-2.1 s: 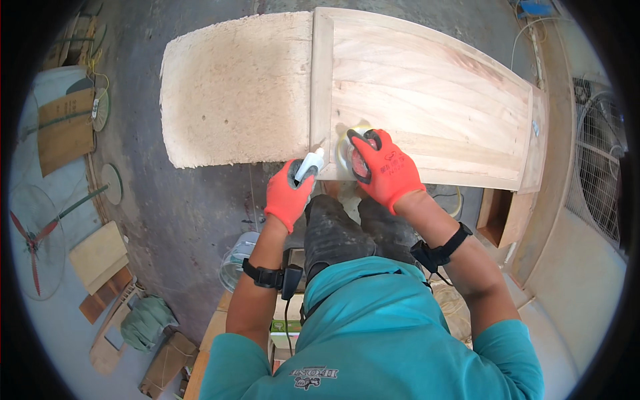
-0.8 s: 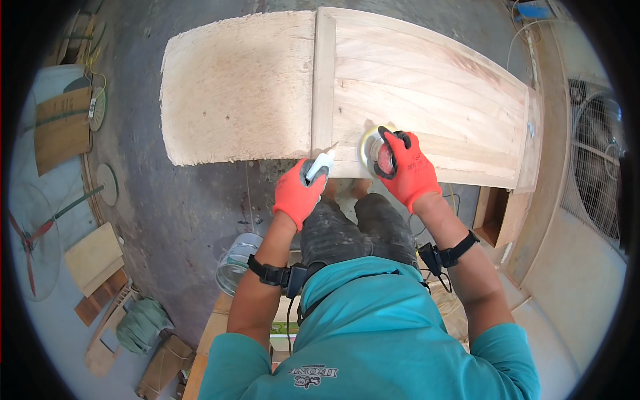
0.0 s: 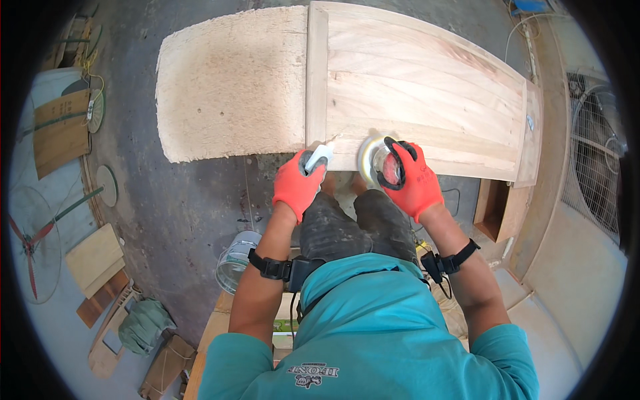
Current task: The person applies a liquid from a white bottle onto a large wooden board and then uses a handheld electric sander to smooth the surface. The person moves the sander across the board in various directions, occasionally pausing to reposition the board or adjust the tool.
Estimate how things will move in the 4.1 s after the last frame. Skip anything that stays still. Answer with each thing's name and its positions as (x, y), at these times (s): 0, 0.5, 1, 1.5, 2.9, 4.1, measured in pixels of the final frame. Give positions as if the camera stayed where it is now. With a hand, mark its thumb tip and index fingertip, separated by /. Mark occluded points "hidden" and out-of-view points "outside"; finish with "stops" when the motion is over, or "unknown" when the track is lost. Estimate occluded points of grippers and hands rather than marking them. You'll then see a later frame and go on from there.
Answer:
small white glue bottle: (320, 156) (287, 150) (279, 149) (277, 145) (258, 103) (306, 116)
round red orbital sander: (383, 163) (346, 136) (374, 112) (357, 160) (326, 93) (392, 173)
left hand: (323, 165)/(316, 162) (289, 158)/(286, 153) (279, 156)/(277, 151) (275, 152)/(273, 146) (282, 161)/(276, 148) (309, 127)/(302, 119)
right hand: (386, 182)/(392, 143) (357, 157)/(347, 120) (371, 132)/(373, 91) (362, 183)/(356, 146) (332, 108)/(325, 72) (395, 194)/(405, 154)

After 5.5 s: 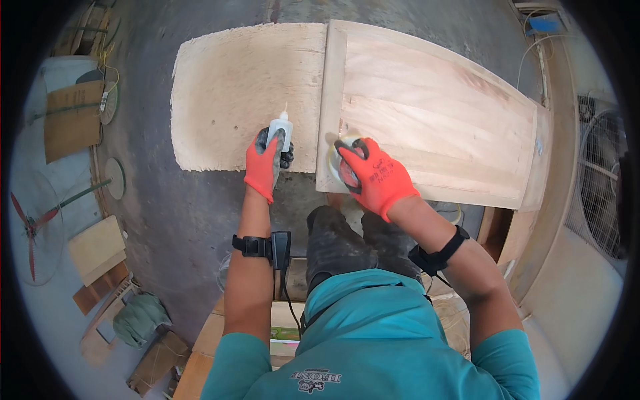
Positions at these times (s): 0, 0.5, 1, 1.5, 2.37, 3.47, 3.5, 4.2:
small white glue bottle: (280, 132) (282, 132) (283, 132) (283, 134) (281, 135) (314, 74) (315, 74) (305, 65)
round red orbital sander: (347, 162) (359, 92) (352, 134) (343, 150) (401, 36) (468, 106) (466, 105) (357, 64)
left hand: (281, 135)/(282, 133) (282, 132)/(286, 131) (282, 132)/(285, 131) (282, 132)/(288, 134) (280, 133)/(285, 133) (311, 82)/(307, 77) (312, 82)/(308, 77) (304, 70)/(308, 69)
right hand: (357, 186)/(345, 149) (364, 111)/(363, 72) (361, 150)/(352, 114) (352, 167)/(338, 135) (398, 41)/(414, 17) (467, 121)/(476, 89) (465, 120)/(474, 88) (365, 81)/(362, 46)

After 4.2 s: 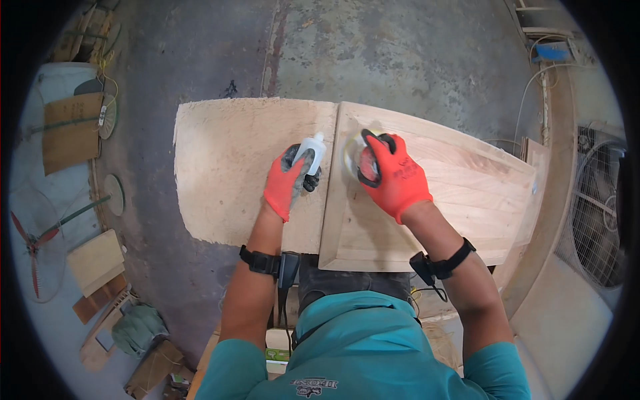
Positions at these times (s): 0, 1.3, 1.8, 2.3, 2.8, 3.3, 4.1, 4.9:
small white glue bottle: (311, 154) (312, 155) (306, 153) (274, 153) (285, 161) stops
round red orbital sander: (364, 158) (351, 123) (361, 126) (468, 140) (519, 156) (517, 219) (387, 252) (448, 255)
left hand: (309, 157)/(314, 152) (309, 154)/(314, 153) (302, 155)/(307, 151) (276, 162)/(264, 146) (375, 196)/(374, 165) (381, 191)/(383, 162) (378, 186)/(385, 154) (362, 218)/(368, 186)
right hand: (370, 177)/(371, 138) (360, 138)/(364, 96) (370, 145)/(378, 104) (463, 152)/(482, 127) (517, 163)/(531, 151) (514, 226)/(528, 216) (372, 269)/(392, 242) (448, 261)/(463, 246)

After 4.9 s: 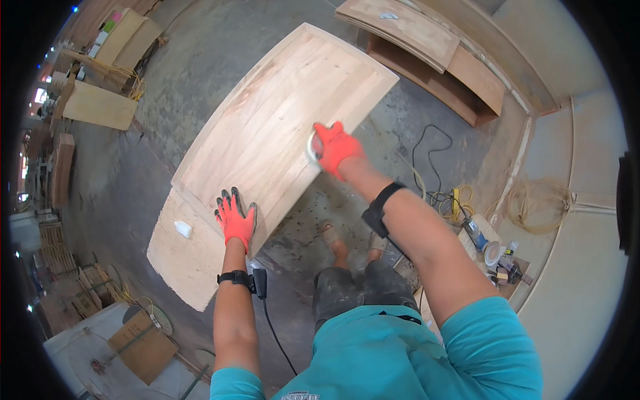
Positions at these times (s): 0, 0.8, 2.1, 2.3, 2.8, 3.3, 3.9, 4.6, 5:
round red orbital sander: (318, 148) (365, 105) (298, 109) (302, 129) (369, 102) (280, 217) (433, 267) (458, 284) (458, 284)
pale blue sandpaper pad: hidden hidden hidden hidden hidden hidden (439, 330) (421, 322) (413, 324)
left hand: (253, 207)/(232, 190) (261, 206)/(238, 192) (262, 211)/(241, 201) (261, 212)/(239, 204) (263, 211)/(241, 202) (253, 210)/(240, 190) (232, 195)/(219, 178) (345, 187)/(354, 165) (359, 201)/(361, 175)
right hand: (322, 149)/(320, 127) (362, 115)/(368, 86) (305, 120)/(296, 95) (315, 137)/(300, 112) (368, 107)/(376, 79) (289, 234)/(277, 204) (425, 270)/(443, 270) (422, 317)/(426, 327) (412, 320)/(413, 325)

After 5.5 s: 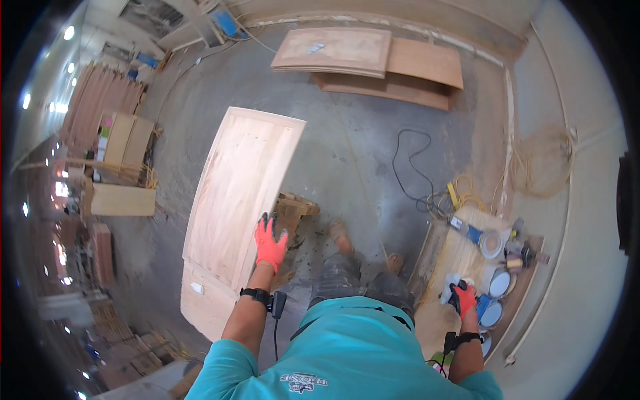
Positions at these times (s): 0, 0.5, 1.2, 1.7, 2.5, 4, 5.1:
pale blue sandpaper pad: (450, 288) (339, 154) (293, 112) (247, 111) (272, 117) (301, 124) (293, 114)
left hand: (285, 234)/(271, 218) (225, 259)/(210, 261) (234, 200)/(216, 204) (237, 195)/(219, 199) (238, 192)/(221, 197) (236, 193)/(219, 197) (226, 236)/(210, 227)
right hand: (452, 287)/(452, 280) (364, 155)/(364, 150) (310, 120)/(309, 118) (261, 126)/(262, 118) (290, 131)/(289, 121) (318, 132)/(320, 134) (324, 105)/(326, 110)

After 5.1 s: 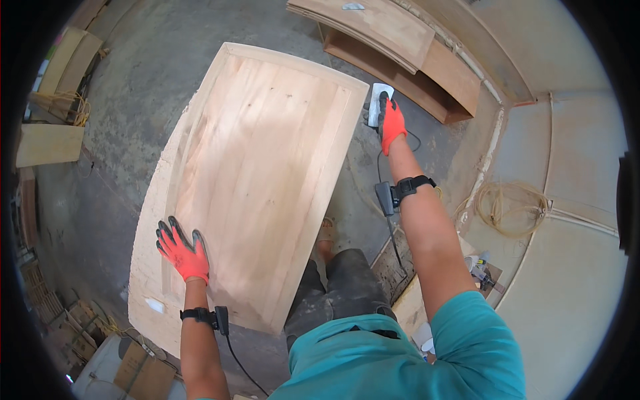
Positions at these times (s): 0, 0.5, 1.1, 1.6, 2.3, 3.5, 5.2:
framed light wooden panel: (262, 180) (262, 180) (262, 180) (262, 180) (262, 180) (232, 180) (231, 167)
pale blue sandpaper pad: (379, 103) (366, 94) (376, 99) (367, 100) (320, 223) (359, 178) (307, 274)
right hand: (384, 93)/(375, 97) (374, 83)/(368, 86) (382, 84)/(384, 85) (369, 81)/(367, 84) (330, 209)/(320, 219) (354, 182)/(357, 178) (312, 268)/(313, 262)

